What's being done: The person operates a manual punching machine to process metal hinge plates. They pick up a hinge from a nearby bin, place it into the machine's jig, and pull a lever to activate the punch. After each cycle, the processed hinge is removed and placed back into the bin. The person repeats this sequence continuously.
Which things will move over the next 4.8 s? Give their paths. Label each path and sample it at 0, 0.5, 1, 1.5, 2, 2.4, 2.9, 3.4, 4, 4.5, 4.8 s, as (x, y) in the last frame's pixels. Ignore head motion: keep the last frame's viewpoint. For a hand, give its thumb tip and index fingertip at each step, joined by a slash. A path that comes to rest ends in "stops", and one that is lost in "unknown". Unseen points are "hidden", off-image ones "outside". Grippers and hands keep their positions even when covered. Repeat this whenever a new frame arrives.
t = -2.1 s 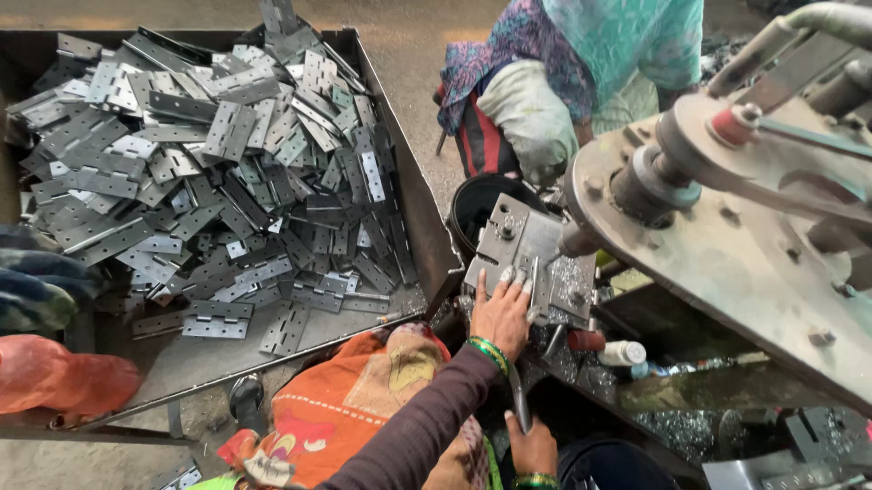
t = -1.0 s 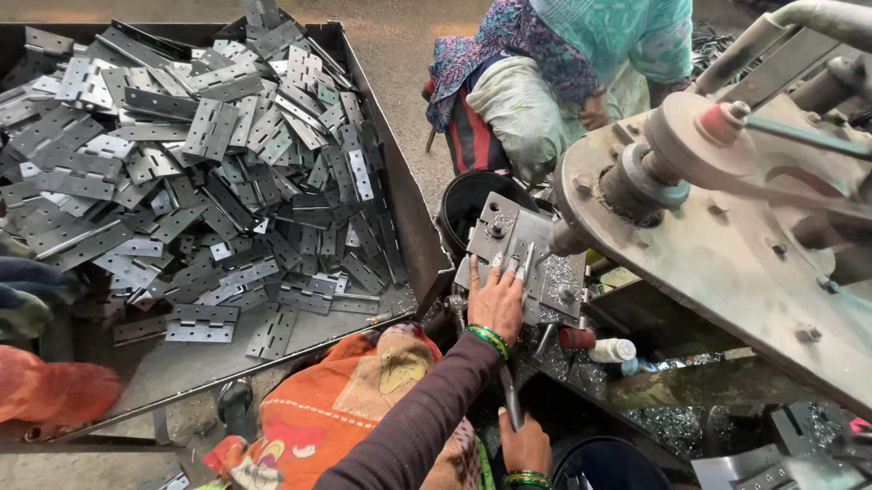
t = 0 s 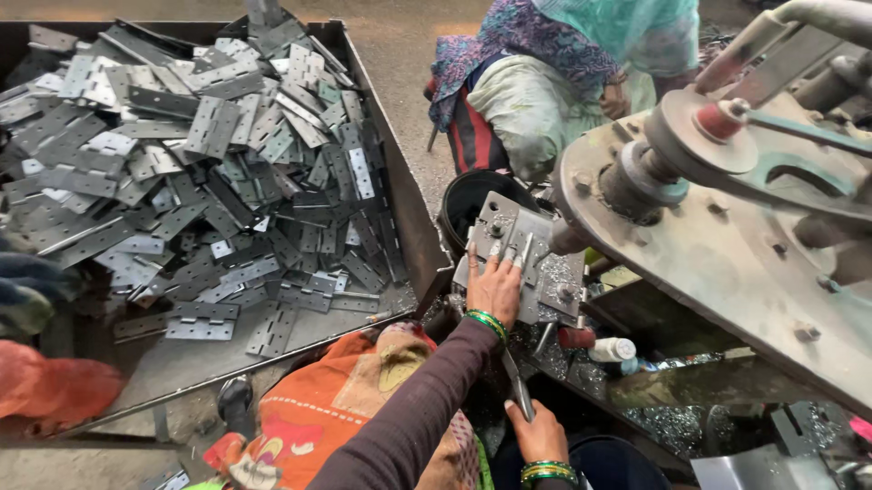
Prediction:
steel butt hinge: (523, 260) (523, 255) (524, 256) (526, 256) (525, 253) (522, 247) (524, 234) (524, 288) (514, 271) (545, 322) (546, 324)
left hand: (511, 279)/(515, 268) (513, 279)/(518, 258) (512, 285)/(514, 268) (517, 286)/(518, 269) (513, 278)/(515, 267) (512, 273)/(515, 261) (520, 260)/(521, 249) (519, 331)/(513, 288) (521, 278)/(513, 264) (523, 318)/(523, 306) (522, 312)/(523, 305)
right hand: (510, 405)/(520, 419) (506, 407)/(516, 419) (501, 410)/(514, 423) (500, 411)/(512, 427) (504, 407)/(517, 428) (506, 409)/(519, 427) (492, 409)/(503, 431) (508, 405)/(520, 417) (508, 406)/(520, 428) (507, 406)/(519, 421) (508, 407)/(519, 421)

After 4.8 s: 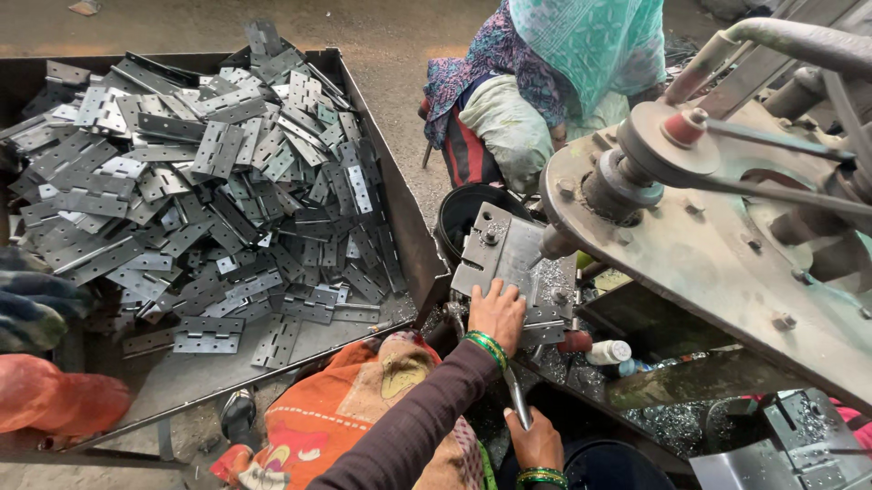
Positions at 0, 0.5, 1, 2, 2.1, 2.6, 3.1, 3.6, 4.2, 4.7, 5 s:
steel butt hinge: (540, 325) (540, 326) (521, 314) (518, 286) (518, 288) (510, 283) (515, 275) (514, 273) stops
left hand: (516, 314)/(517, 308) (513, 316)/(515, 307) (508, 332)/(505, 300) (514, 314)/(511, 279) (510, 318)/(506, 288) (505, 310)/(504, 285) (504, 295)/(506, 279) (504, 296)/(505, 283) (508, 295)/(510, 277) (504, 296)/(506, 286) (501, 296)/(504, 283)
right hand: (508, 409)/(519, 423) (532, 354)/(532, 368) (536, 305)/(536, 300) (499, 413)/(515, 428) (504, 412)/(518, 425) (494, 414)/(511, 428) (500, 410)/(513, 424) (501, 408)/(517, 423) (502, 408)/(517, 423) (514, 404)/(528, 418) (492, 410)/(510, 430)

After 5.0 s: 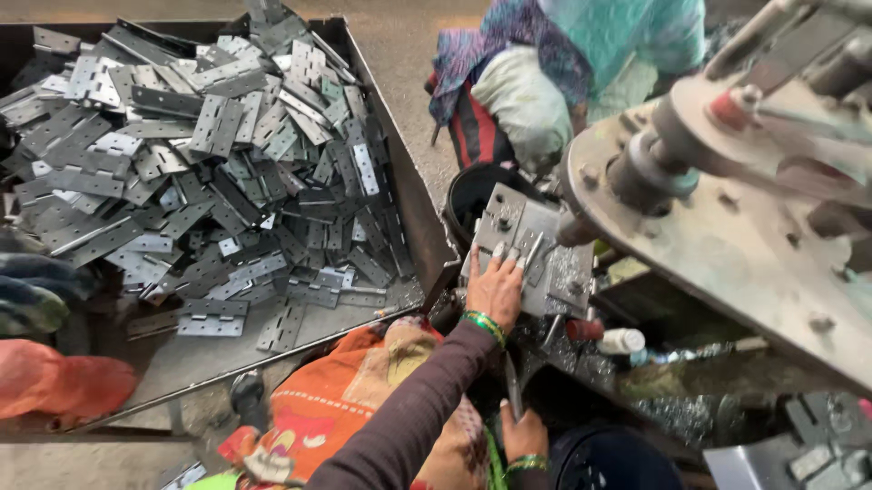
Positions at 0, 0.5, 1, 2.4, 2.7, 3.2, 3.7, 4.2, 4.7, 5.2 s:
steel butt hinge: (530, 256) (532, 250) (532, 241) (537, 226) (534, 229) hidden hidden hidden hidden hidden
steel butt hinge: (281, 327) (281, 327) (281, 327) (281, 327) (281, 327) (281, 327) (281, 327) (276, 317) (333, 313) (525, 304)
metal machine lever: (514, 391) (519, 390) (530, 382) (515, 391) (516, 393) (529, 395) (523, 386) (525, 392) stops
left hand: (514, 285)/(517, 271) (516, 274)/(519, 267) (516, 266)/(520, 264) (523, 251)/(526, 245) (520, 270)/(520, 260) (491, 325)/(501, 302) (284, 330)/(256, 305) (283, 325)/(258, 315) (326, 321)/(323, 296) (502, 295)/(515, 288)
right hand: (500, 398)/(517, 417) (509, 403)/(523, 419) (519, 396)/(531, 410) (506, 395)/(524, 403) (504, 400)/(518, 417) (515, 399)/(529, 403) (504, 379)/(514, 381) (512, 391)/(522, 391) (514, 401)/(524, 404) (513, 401)/(526, 410)

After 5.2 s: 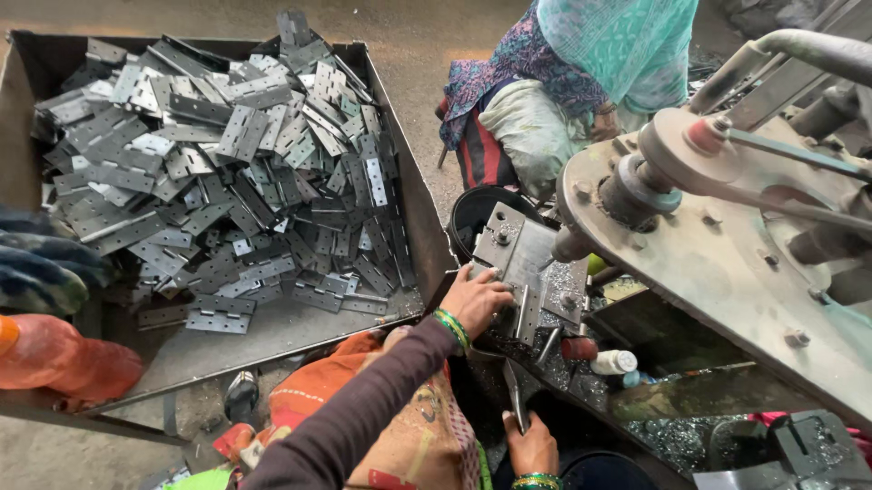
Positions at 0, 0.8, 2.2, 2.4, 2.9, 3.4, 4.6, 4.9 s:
steel butt hinge: (520, 313) (525, 291) (526, 276) (528, 276) (526, 265) (527, 257) (531, 245) (531, 245)
left hand: (499, 304)/(512, 298) (522, 319)/(517, 285) (516, 299)/(517, 283) (518, 300)/(519, 282) (515, 290)/(518, 269) (515, 281)/(518, 270) (526, 273)/(525, 263) (524, 269)/(526, 259)

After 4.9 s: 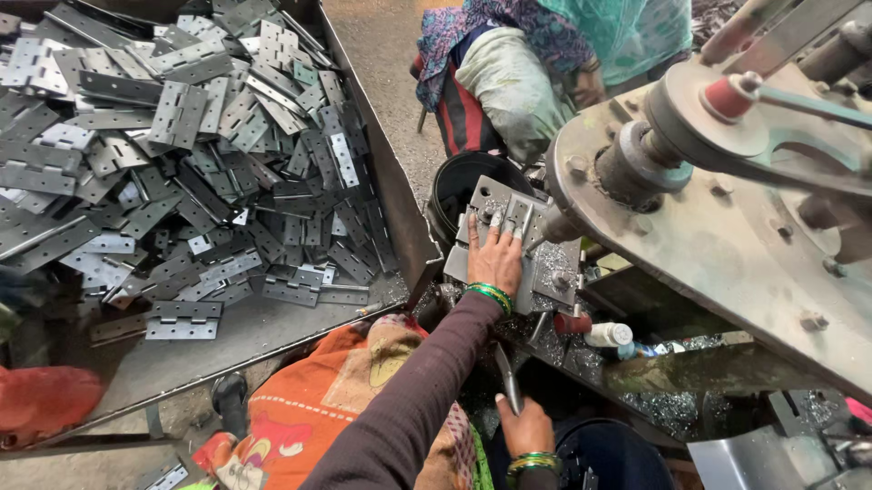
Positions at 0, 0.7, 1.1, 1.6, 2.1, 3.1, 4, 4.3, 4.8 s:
steel butt hinge: (519, 223) (521, 259) (515, 296) (520, 260) (514, 279) (510, 268) (513, 260) stops
left hand: (512, 250)/(514, 238) (517, 301)/(507, 260) (495, 313)/(512, 302) (538, 293)/(525, 267) (513, 311)/(506, 271) (508, 294)/(504, 264) stops

